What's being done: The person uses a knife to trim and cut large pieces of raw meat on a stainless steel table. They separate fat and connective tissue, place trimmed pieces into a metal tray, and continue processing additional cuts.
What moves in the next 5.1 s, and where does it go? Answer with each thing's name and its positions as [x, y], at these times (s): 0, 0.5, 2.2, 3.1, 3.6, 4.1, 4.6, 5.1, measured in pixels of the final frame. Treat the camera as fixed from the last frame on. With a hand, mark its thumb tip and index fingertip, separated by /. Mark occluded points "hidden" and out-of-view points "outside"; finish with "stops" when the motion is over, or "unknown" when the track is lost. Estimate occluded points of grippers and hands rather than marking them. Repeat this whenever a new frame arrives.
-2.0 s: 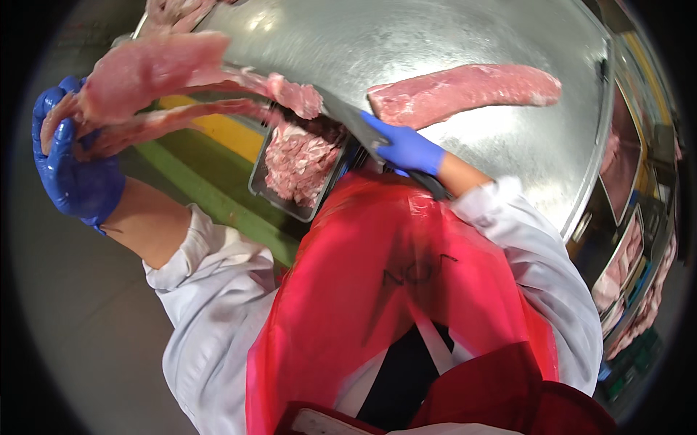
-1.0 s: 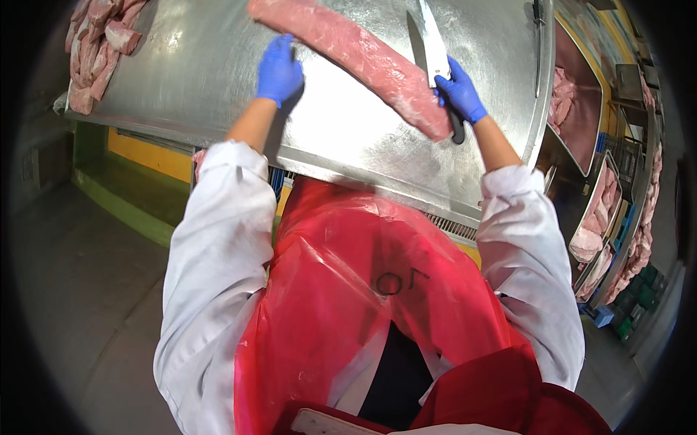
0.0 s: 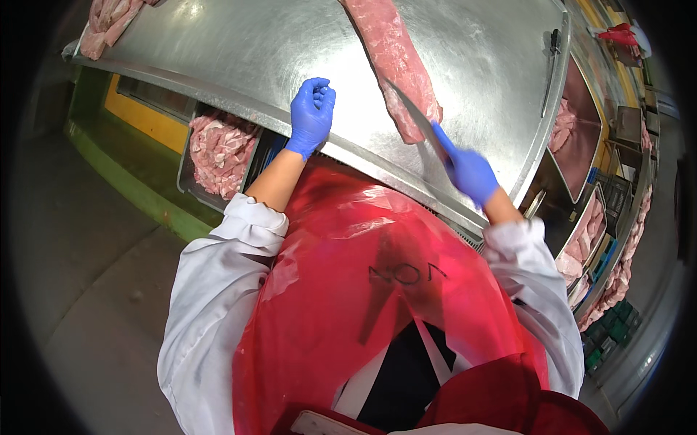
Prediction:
black-handled butcher knife: [430, 133] [438, 95] [476, 173] [414, 119] [431, 193] [424, 243] [466, 229] [476, 208]
long pork loin: [392, 57] [392, 57] [397, 44] [390, 38] [390, 38] [388, 43] [360, 100] [376, 100]
tiny meat scrap: hidden hidden hidden [499, 118] [364, 77] [255, 70] [195, 75] [195, 75]
left hand: [335, 92]/[331, 85] [392, 106]/[386, 110] [438, 133]/[431, 123] [492, 121]/[483, 112] [292, 31]/[322, 20] [359, 25]/[371, 13] [361, 127]/[379, 91] [421, 106]/[412, 89]
right hand: [449, 162]/[436, 124] [442, 124]/[448, 88] [469, 194]/[491, 174] [415, 126]/[424, 100] [418, 207]/[447, 188] [406, 253]/[437, 243] [452, 242]/[479, 229] [473, 205]/[494, 185]

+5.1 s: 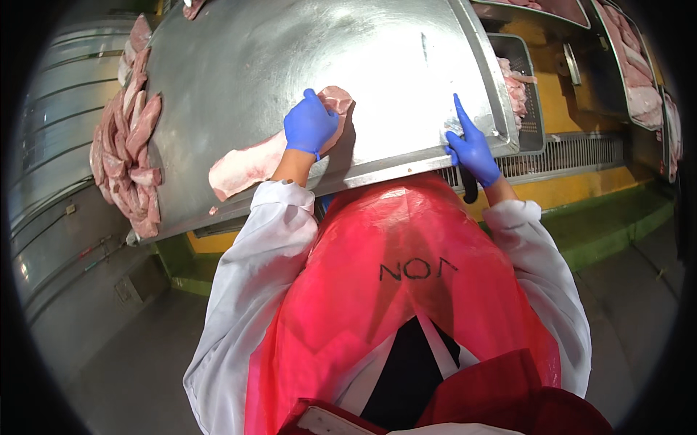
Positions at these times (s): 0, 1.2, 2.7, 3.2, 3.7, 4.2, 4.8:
black-handled butcher knife: [457, 136] [322, 97] [355, 87] [329, 120] [304, 134] [294, 183] [267, 201]
long pork loin: [283, 150] [279, 143] [280, 134] [278, 138] [277, 134] [279, 129] [268, 134]
long strip of fat: hidden hidden [276, 110] [297, 105] [290, 104] [267, 123] [249, 145]
left hand: [332, 109]/[316, 104] [322, 80]/[308, 84] [265, 95]/[257, 92] [325, 70]/[318, 72] [319, 69]/[312, 68] [298, 71]/[287, 75] [259, 102]/[247, 108]
right hand: [449, 137]/[456, 99] [323, 109]/[319, 105] [356, 103]/[357, 67] [339, 135]/[342, 131] [303, 147]/[297, 120] [279, 167]/[272, 146] [259, 194]/[252, 179]

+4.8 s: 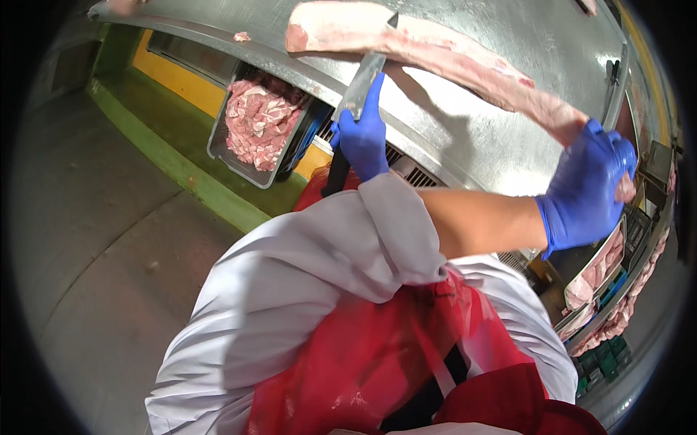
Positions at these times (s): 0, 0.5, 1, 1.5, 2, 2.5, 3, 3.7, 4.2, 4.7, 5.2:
black-handled butcher knife: [355, 100] [338, 46] [297, 58] [266, 107] [263, 56] [485, 209] [538, 181] [539, 166] [529, 168] [547, 194] [523, 148]
long pork loin: [414, 43] [416, 40] [406, 45] [401, 50] [406, 42] stops
long strip of fat: [501, 85] [493, 79] [476, 91] [463, 124] [550, 57] [580, 153] [461, 119] [440, 125] [534, 137] [486, 123] [464, 137]
left hand: [622, 184]/[622, 177] [626, 242]/[631, 225] [639, 313]/[648, 292] [640, 350]/[651, 340] [664, 283]/[673, 269] outside [527, 150]/[533, 142] [536, 174]/[526, 172] [645, 129]/[643, 125] [452, 125]/[448, 85] [503, 153]/[499, 147]
right hand: [356, 84]/[366, 63] [326, 46]/[329, 41] [289, 54]/[293, 51] [259, 104]/[285, 68] [264, 91]/[269, 51] [494, 234]/[484, 190] [531, 188]/[551, 177] [535, 172]/[554, 158] [525, 182]/[543, 160] [537, 215]/[558, 195] [517, 172]/[532, 142]

